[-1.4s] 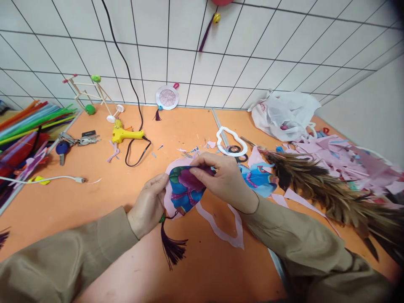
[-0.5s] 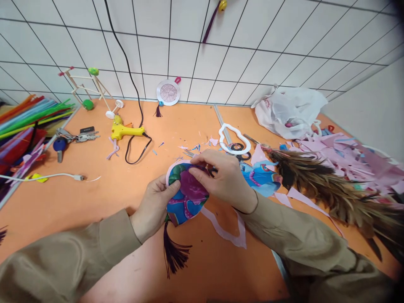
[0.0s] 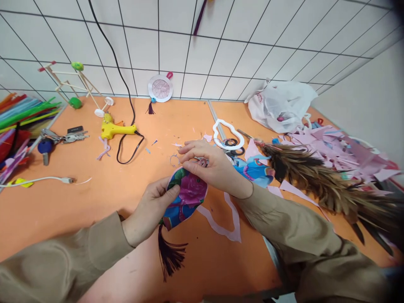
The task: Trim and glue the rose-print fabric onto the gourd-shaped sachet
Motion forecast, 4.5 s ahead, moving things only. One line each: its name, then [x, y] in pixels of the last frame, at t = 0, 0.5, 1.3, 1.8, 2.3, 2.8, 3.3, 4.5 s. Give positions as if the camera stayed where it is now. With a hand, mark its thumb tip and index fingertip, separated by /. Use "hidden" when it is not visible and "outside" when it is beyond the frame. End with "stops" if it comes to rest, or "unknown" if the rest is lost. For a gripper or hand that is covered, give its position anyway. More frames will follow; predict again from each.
rose-print gourd sachet with tassel: [186, 196] [187, 198] [187, 199] [187, 198] [178, 182] [175, 183] [173, 184] [170, 167]
left hand: [185, 184]/[186, 192] [186, 184]/[185, 192] [186, 184]/[190, 185] [187, 184]/[190, 187] [174, 171]/[174, 171] [172, 169]/[174, 169] [170, 165]/[168, 178] [168, 158]/[167, 164]
right hand: [183, 161]/[183, 166] [184, 160]/[185, 169] [188, 158]/[192, 167] [191, 152]/[193, 161] [195, 144]/[200, 153] [180, 171]/[191, 169] [179, 169]/[188, 169] [180, 164]/[185, 168]

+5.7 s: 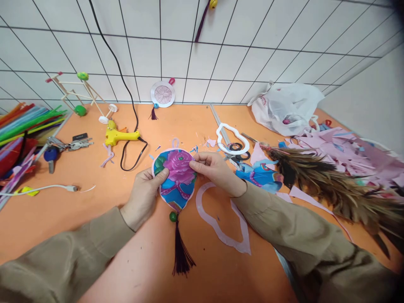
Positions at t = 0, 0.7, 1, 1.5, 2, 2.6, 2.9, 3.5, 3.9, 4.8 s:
right hand: [186, 162]/[193, 170] [185, 165]/[195, 171] [185, 165]/[196, 171] [189, 158]/[197, 172] [189, 159]/[199, 172] [185, 189]/[175, 197] [175, 203]/[168, 209] [195, 155]/[191, 152] [186, 163]/[191, 170] [187, 164]/[193, 172]

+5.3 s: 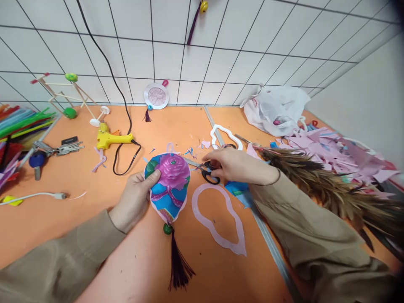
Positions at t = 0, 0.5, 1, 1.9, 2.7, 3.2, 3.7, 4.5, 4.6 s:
rose-print gourd sachet with tassel: [169, 184] [172, 198] [169, 206] [171, 212] [172, 213] [172, 213] [171, 212] [172, 205] [172, 203]
black-handled scissors: [206, 170] [214, 146] [205, 176] [200, 181] [200, 181] [201, 180] [201, 178] [206, 181] [206, 181]
left hand: [166, 171]/[163, 179] [172, 182]/[175, 192] [176, 190]/[174, 199] [177, 197]/[182, 204] [176, 198]/[182, 202] [177, 198]/[182, 204] [178, 196]/[178, 209] [164, 188]/[169, 197] [162, 188]/[169, 195]
right hand: [214, 170]/[207, 165] [220, 151]/[214, 140] [210, 180]/[196, 176] [205, 182]/[190, 179] [205, 183]/[191, 184] [204, 183]/[192, 186] [208, 181]/[195, 178] [215, 178]/[199, 178] [216, 178]/[199, 177]

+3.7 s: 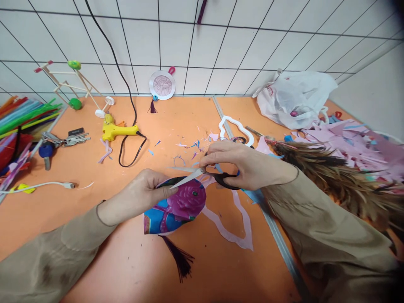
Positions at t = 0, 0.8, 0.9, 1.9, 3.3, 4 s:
rose-print gourd sachet with tassel: [177, 205] [178, 198] [178, 196] [183, 208] stops
left hand: [184, 190]/[184, 202] [170, 180]/[175, 190] [168, 181]/[175, 187] [186, 191]/[185, 208] [185, 192]/[180, 206] [186, 194]/[189, 203]
right hand: [216, 174]/[203, 171] [224, 171]/[208, 171] [225, 172]/[207, 170] [224, 176]/[210, 176] [221, 175]/[207, 177] [219, 176]/[208, 179]

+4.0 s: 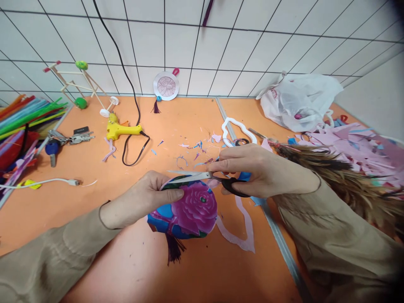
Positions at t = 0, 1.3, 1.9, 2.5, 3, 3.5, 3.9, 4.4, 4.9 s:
rose-print gourd sachet with tassel: [185, 209] [183, 207] [183, 199] [174, 179] [172, 179] [176, 212] [179, 202] [187, 255] [186, 254]
black-handled scissors: [215, 176] [221, 150] [222, 144] [216, 152] [219, 153] [220, 156] [218, 156] [195, 183] [213, 156]
left hand: [189, 194]/[191, 203] [188, 193]/[185, 206] [188, 185]/[186, 199] [174, 165]/[171, 174] [172, 163]/[169, 165] [182, 196]/[171, 199] [182, 187]/[176, 188] [200, 238]/[196, 234] [197, 233]/[192, 235]
right hand: [222, 177]/[211, 179] [226, 160]/[215, 158] [223, 152]/[217, 146] [225, 158]/[221, 152] [218, 154]/[219, 146] [215, 153]/[217, 146] [214, 154]/[211, 147] [195, 172]/[184, 162] [212, 154]/[207, 152]

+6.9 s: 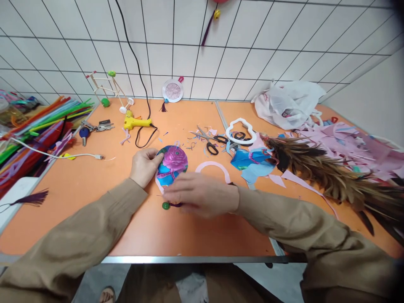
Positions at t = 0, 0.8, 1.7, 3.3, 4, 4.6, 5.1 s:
rose-print gourd sachet with tassel: [172, 167] [171, 172] [173, 172] [167, 174] stops
yellow hot glue gun: [135, 122] [135, 122] [146, 100] [181, 153] [187, 146] [187, 154] [189, 155]
left hand: [165, 154]/[163, 160] [179, 180]/[180, 169] [180, 180]/[180, 176] [197, 213]/[205, 184] [185, 191]/[187, 178] stops
right hand: [178, 209]/[166, 201] [178, 175]/[168, 176] [148, 115]/[145, 96] [182, 168]/[175, 169] [184, 159]/[175, 156] [184, 164]/[191, 170] [184, 166]/[191, 170]

